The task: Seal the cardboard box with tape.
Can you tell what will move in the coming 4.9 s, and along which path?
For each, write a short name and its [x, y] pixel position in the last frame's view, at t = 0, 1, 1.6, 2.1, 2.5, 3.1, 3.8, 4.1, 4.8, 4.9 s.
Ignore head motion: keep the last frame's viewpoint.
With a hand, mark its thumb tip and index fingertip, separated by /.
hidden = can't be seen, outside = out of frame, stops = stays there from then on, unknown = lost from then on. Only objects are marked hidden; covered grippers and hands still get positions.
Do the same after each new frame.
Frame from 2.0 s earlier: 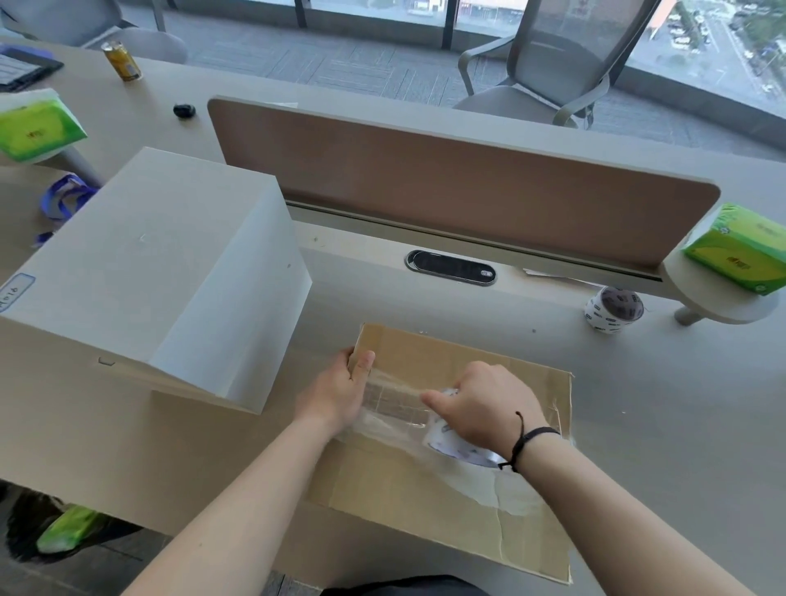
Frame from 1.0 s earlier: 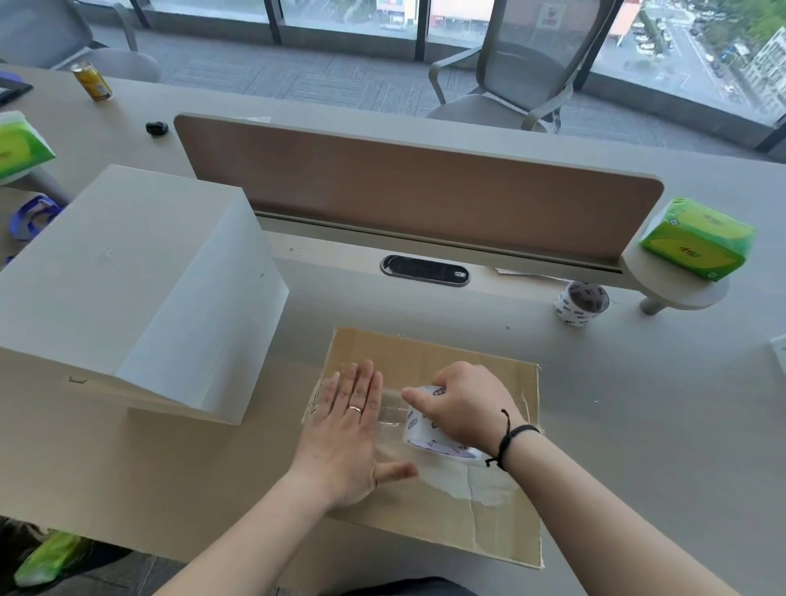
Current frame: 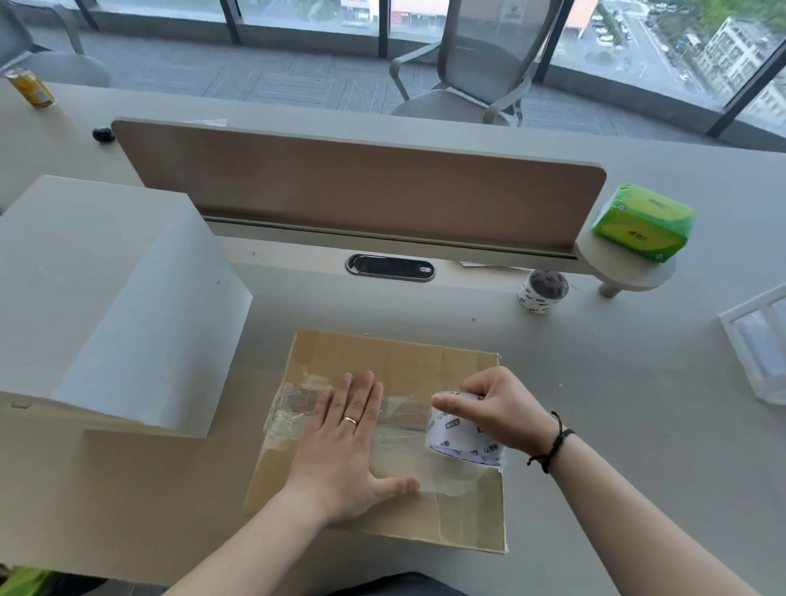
brown cardboard box: [387, 436] [387, 436] [387, 436] [387, 436] [387, 436] [392, 433] [407, 430] [409, 430] [420, 430] [418, 430]
roll of clear tape with printed white core: [463, 433] [505, 439] [502, 432] [534, 438] [562, 447] [558, 453] [564, 449] [559, 451] [553, 453] [549, 454]
left hand: [423, 478]/[375, 378] [465, 492]/[419, 388] [514, 507]/[470, 396] [513, 505]/[469, 398] [519, 509]/[473, 421] [519, 507]/[482, 428] [516, 469]/[511, 421] [519, 466]/[508, 421] [535, 486]/[498, 437] [535, 487]/[500, 435]
right hand: [431, 403]/[489, 405] [471, 407]/[522, 425] [488, 404]/[533, 431] [500, 409]/[558, 423] [525, 419]/[590, 428] [528, 429]/[587, 436] [534, 421]/[594, 434] [534, 429]/[584, 443] [534, 431]/[576, 443] [532, 432]/[567, 445]

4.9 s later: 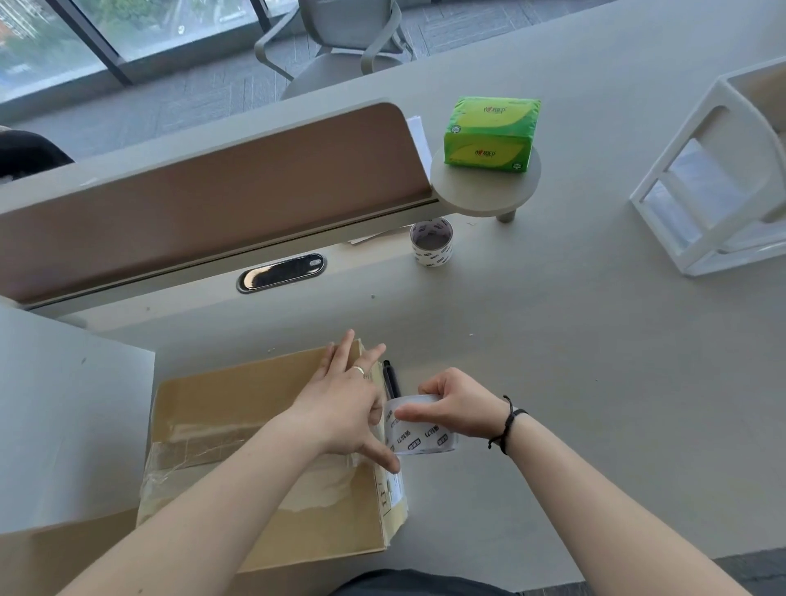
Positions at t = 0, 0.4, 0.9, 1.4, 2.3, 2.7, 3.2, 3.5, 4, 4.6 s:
brown cardboard box: [268, 455] [265, 452] [263, 453] [264, 455] [263, 455] [260, 458] [249, 466] [260, 459] [267, 461] [270, 463]
black utility knife: [391, 379] [391, 379] [391, 379] [391, 379] [391, 379] [391, 379] [391, 379] [391, 379] [391, 379] [457, 367]
left hand: [402, 471]/[369, 425] [380, 438]/[379, 358] [379, 406]/[367, 353] [378, 422]/[370, 355] [373, 407]/[376, 358] [369, 418]/[373, 358] [371, 409]/[351, 354] [349, 417]/[335, 377] [340, 440]/[330, 409] [413, 449]/[426, 459]
right hand: [395, 413]/[436, 413] [377, 410]/[406, 419] [386, 414]/[429, 422] [387, 422]/[435, 408] [396, 426]/[420, 421] [391, 426]/[412, 419] [421, 378]/[428, 387] [411, 385]/[417, 385] [394, 399]/[415, 388] [461, 371]/[466, 367]

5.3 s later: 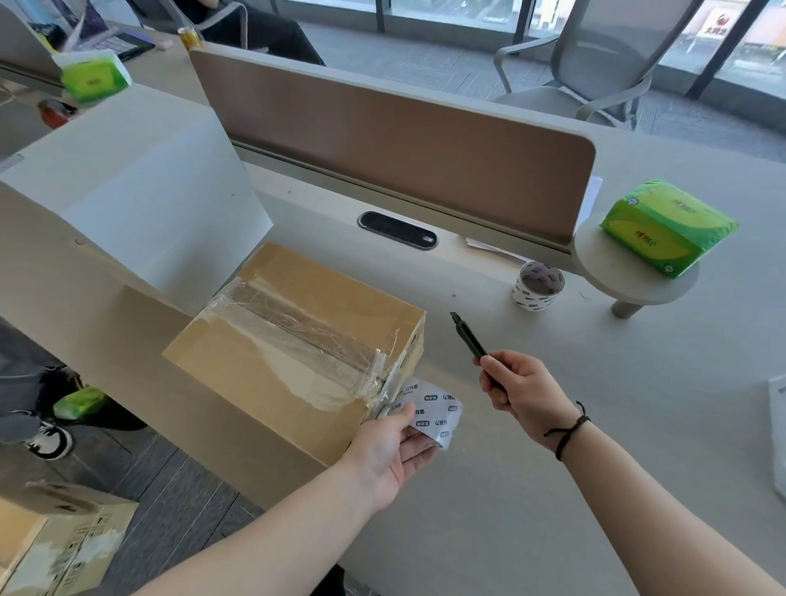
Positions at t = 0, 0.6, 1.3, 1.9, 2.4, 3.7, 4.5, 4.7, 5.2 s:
roll of clear tape with printed white core: [430, 412] [437, 420] [447, 420] [443, 442] [446, 446] [505, 411] [580, 340] [578, 341] [570, 344]
black utility knife: [476, 350] [446, 366] [425, 368] [464, 337] [471, 430] stops
left hand: [416, 411]/[427, 415] [419, 414]/[426, 420] [424, 409]/[425, 407] [416, 411]/[423, 409] [429, 409]/[432, 408] [529, 337]/[537, 342] [602, 279]/[577, 246] [612, 275]/[569, 254] [626, 261]/[580, 298]
right hand: [484, 361]/[473, 370] [447, 367]/[453, 365] [414, 370]/[426, 360] [458, 337]/[471, 340] [475, 431]/[474, 419] [522, 346]/[530, 371] [624, 291]/[610, 303] [625, 291]/[606, 311] [627, 279]/[597, 324]

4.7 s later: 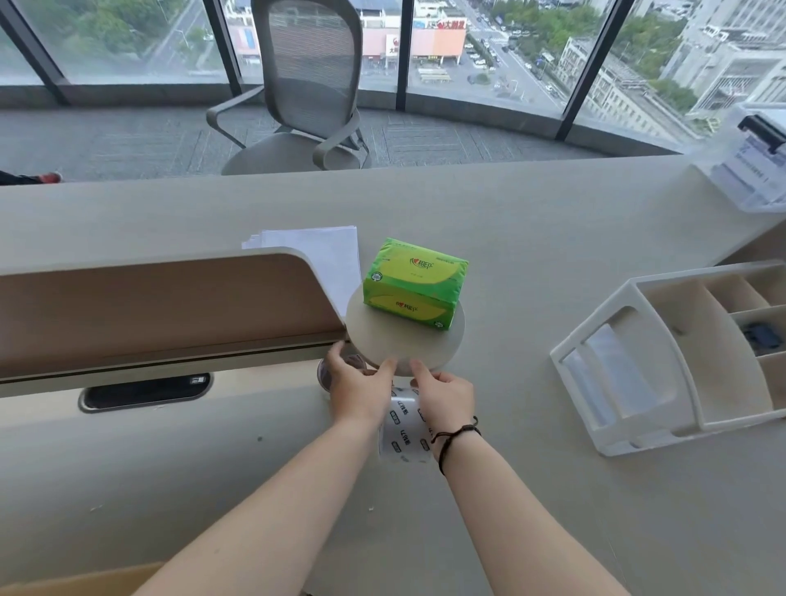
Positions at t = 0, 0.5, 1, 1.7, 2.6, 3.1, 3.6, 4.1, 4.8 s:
brown cardboard box: [92, 582] [92, 582] [92, 582] [92, 582] [92, 582] [92, 582] [92, 582] [92, 582] outside
roll of clear tape with printed white core: [404, 428] [398, 437] [403, 404] [394, 400] stops
left hand: [396, 357]/[350, 345] [400, 341]/[385, 377] [278, 449]/[302, 447] outside/[132, 593] outside outside outside outside outside
right hand: [416, 362]/[411, 388] [410, 355]/[410, 406] [417, 354]/[414, 385] outside outside outside outside outside outside

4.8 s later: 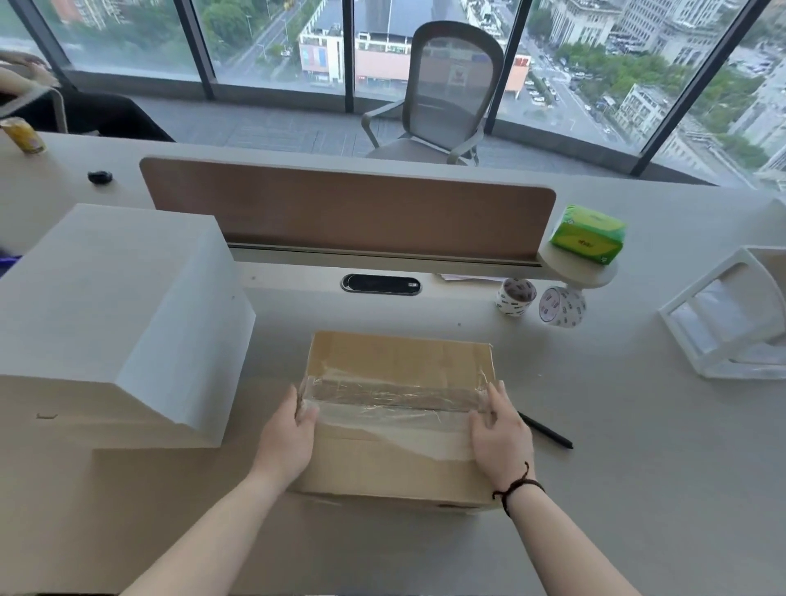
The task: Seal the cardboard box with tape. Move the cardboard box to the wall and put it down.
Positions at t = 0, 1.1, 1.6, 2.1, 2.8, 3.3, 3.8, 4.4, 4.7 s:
brown cardboard box: [395, 415] [401, 415] [401, 414] [401, 421] [243, 587] outside hidden hidden hidden
left hand: [313, 404]/[301, 392] [314, 426]/[319, 440] [328, 432]/[324, 439] [341, 468]/[329, 463] outside unknown
right hand: [477, 413]/[483, 382] [464, 454]/[466, 457] [464, 457]/[466, 451] [470, 468]/[470, 445] outside/[339, 542] outside unknown

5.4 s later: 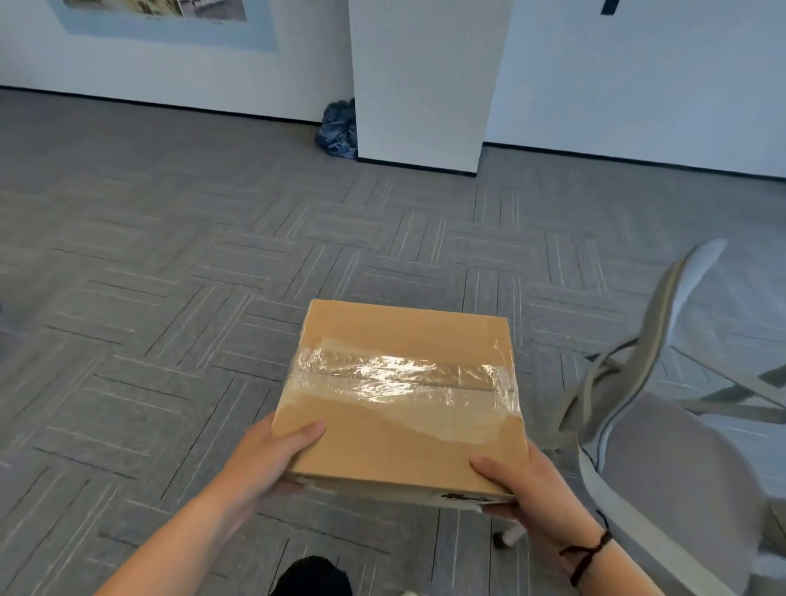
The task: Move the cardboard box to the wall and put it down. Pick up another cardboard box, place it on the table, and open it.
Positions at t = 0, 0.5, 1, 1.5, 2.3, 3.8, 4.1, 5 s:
brown cardboard box: [405, 396] [363, 206] [381, 136] [384, 82] [399, 56] [406, 150] [408, 157] [416, 97]
left hand: [326, 420]/[320, 414] [321, 212]/[313, 219] [349, 136]/[344, 142] [360, 86]/[356, 93] [381, 55]/[378, 61] [393, 152]/[391, 155] [394, 160]/[393, 161] [413, 97]/[415, 100]
right hand: [468, 460]/[477, 429] [394, 226]/[408, 233] [405, 148]/[414, 153] [402, 86]/[409, 95] [413, 56]/[417, 66] [415, 156]/[419, 159] [416, 165]/[419, 166] [424, 99]/[427, 105]

